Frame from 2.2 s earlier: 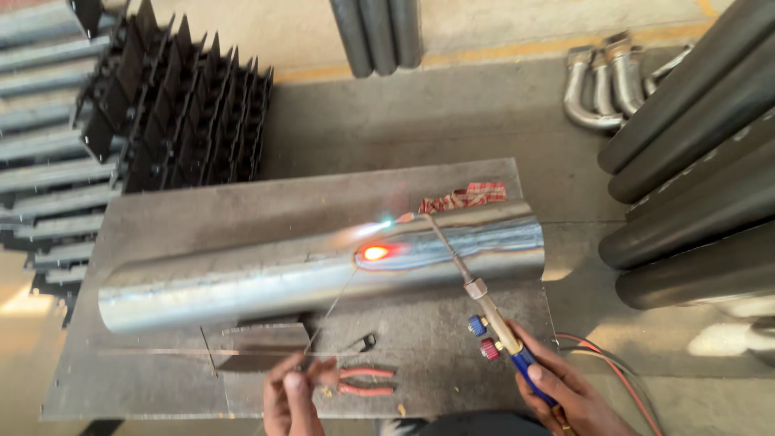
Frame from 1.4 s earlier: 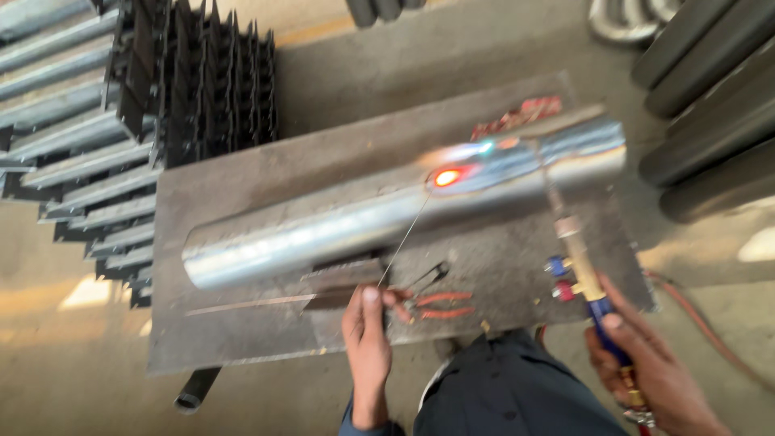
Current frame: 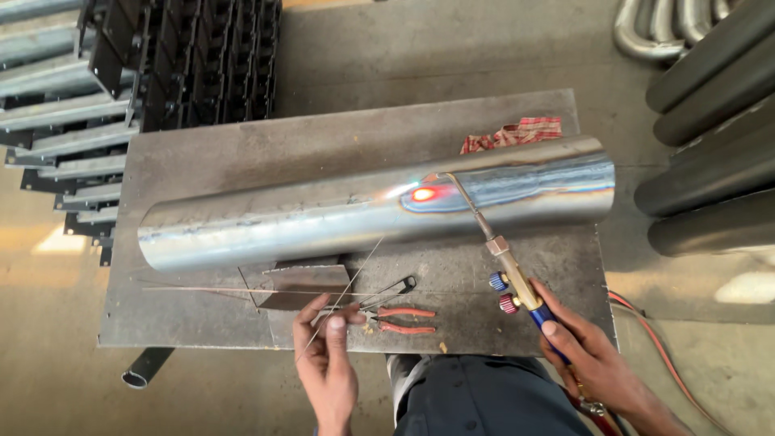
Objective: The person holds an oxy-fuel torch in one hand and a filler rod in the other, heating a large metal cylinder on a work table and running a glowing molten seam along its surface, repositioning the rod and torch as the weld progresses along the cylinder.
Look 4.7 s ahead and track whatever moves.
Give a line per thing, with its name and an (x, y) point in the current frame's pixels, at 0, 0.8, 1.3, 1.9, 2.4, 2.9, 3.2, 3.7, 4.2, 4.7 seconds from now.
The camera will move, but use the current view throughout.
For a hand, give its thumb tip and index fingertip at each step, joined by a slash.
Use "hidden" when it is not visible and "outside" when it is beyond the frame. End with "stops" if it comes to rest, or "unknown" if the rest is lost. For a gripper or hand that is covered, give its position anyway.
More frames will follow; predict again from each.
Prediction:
oxy-fuel torch with blue handle: (509, 266) (523, 266) (525, 261) (525, 263) (530, 263) (529, 263) (526, 263) (523, 262) stops
thin filler rod: (344, 293) (362, 298) (360, 296) (358, 293) (354, 295) (360, 291) (358, 288) stops
left hand: (335, 323)/(328, 302) (352, 316)/(348, 316) (348, 318)/(335, 334) (344, 317)/(332, 331) (340, 319)/(326, 337) (348, 315)/(334, 329) (346, 313)/(334, 326) (345, 309)/(332, 323) stops
right hand: (542, 328)/(532, 282) (560, 327)/(551, 286) (570, 322)/(556, 281) (569, 324)/(556, 283) (575, 325)/(560, 285) (573, 325)/(560, 284) (571, 323)/(557, 283) (567, 322)/(555, 283) stops

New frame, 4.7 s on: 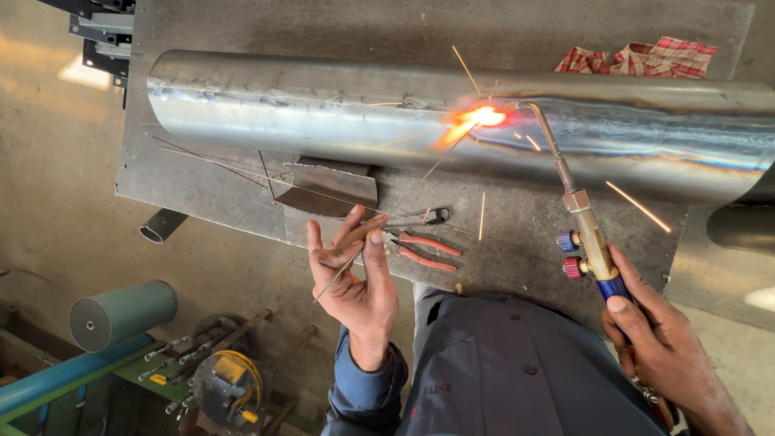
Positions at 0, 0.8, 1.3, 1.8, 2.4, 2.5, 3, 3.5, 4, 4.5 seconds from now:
thin filler rod: (394, 213) (389, 210) (387, 208) (384, 207) (386, 210) (386, 209) (383, 210) (383, 208) stops

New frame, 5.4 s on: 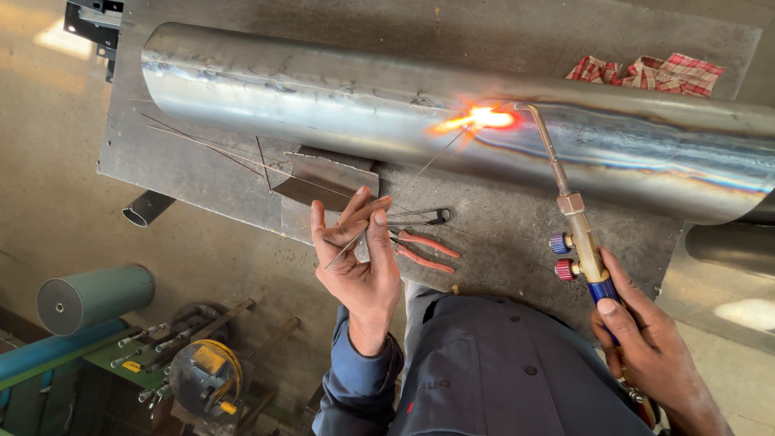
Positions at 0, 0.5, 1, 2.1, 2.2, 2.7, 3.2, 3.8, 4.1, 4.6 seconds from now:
thin filler rod: (397, 196) (394, 195) (393, 191) (393, 193) (394, 191) (392, 191) (392, 188) (391, 183) (389, 184) (395, 171)
left hand: (378, 214)/(365, 224) (377, 210)/(363, 216) (365, 218)/(347, 231) (372, 217)/(348, 218) (371, 217)/(346, 216) (372, 215)/(341, 209) (372, 213)/(325, 197) (365, 211)/(345, 214) (360, 206)/(347, 215) (340, 219)/(364, 212)

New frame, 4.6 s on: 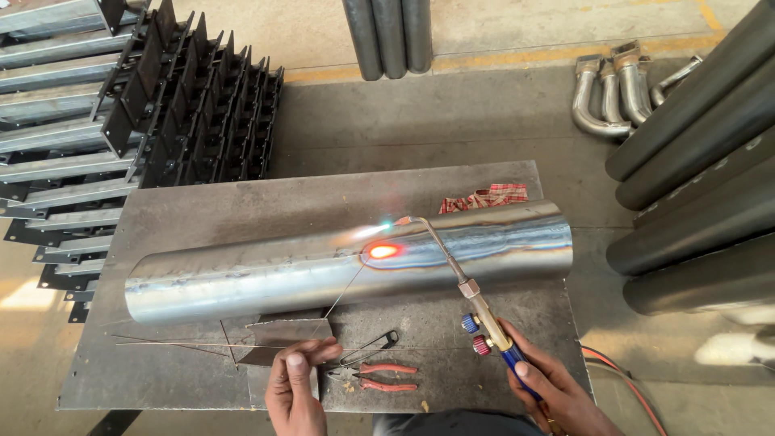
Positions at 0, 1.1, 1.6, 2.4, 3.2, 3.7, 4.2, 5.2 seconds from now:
oxy-fuel torch with blue handle: (483, 310) (447, 348) (469, 326) (470, 327) (469, 328) (464, 328) stops
thin filler rod: (333, 305) (300, 323) (310, 328) (303, 324) (306, 320) (309, 319) stops
left hand: (297, 355)/(317, 345) (280, 354)/(295, 341) (295, 354)/(298, 336) (284, 348)/(268, 357) (280, 352)/(265, 365) (283, 355)/(269, 367) (281, 355)/(270, 364) (287, 347)/(273, 365)
right hand: (517, 369)/(501, 324) (454, 423)/(464, 374) (501, 401)/(491, 367) (495, 399)/(493, 354) (496, 401)/(491, 351) (487, 398)/(486, 353) stops

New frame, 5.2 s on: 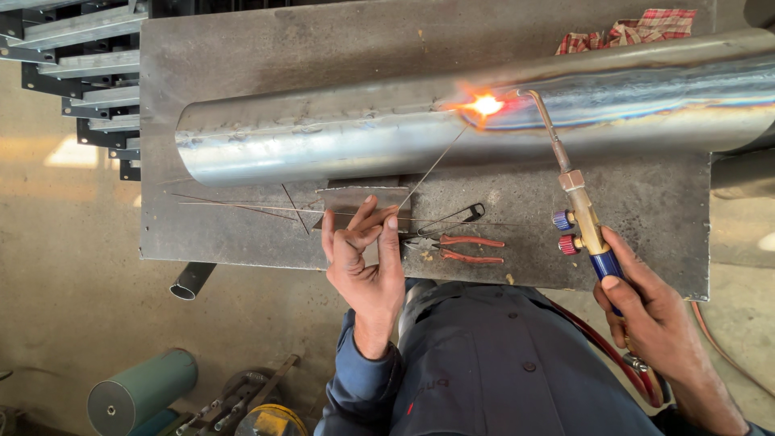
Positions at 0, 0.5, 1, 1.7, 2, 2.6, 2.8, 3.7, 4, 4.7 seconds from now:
thin filler rod: (421, 182) (420, 179) (421, 176) (418, 174) (417, 174) (418, 168) (418, 170) (423, 163) stops

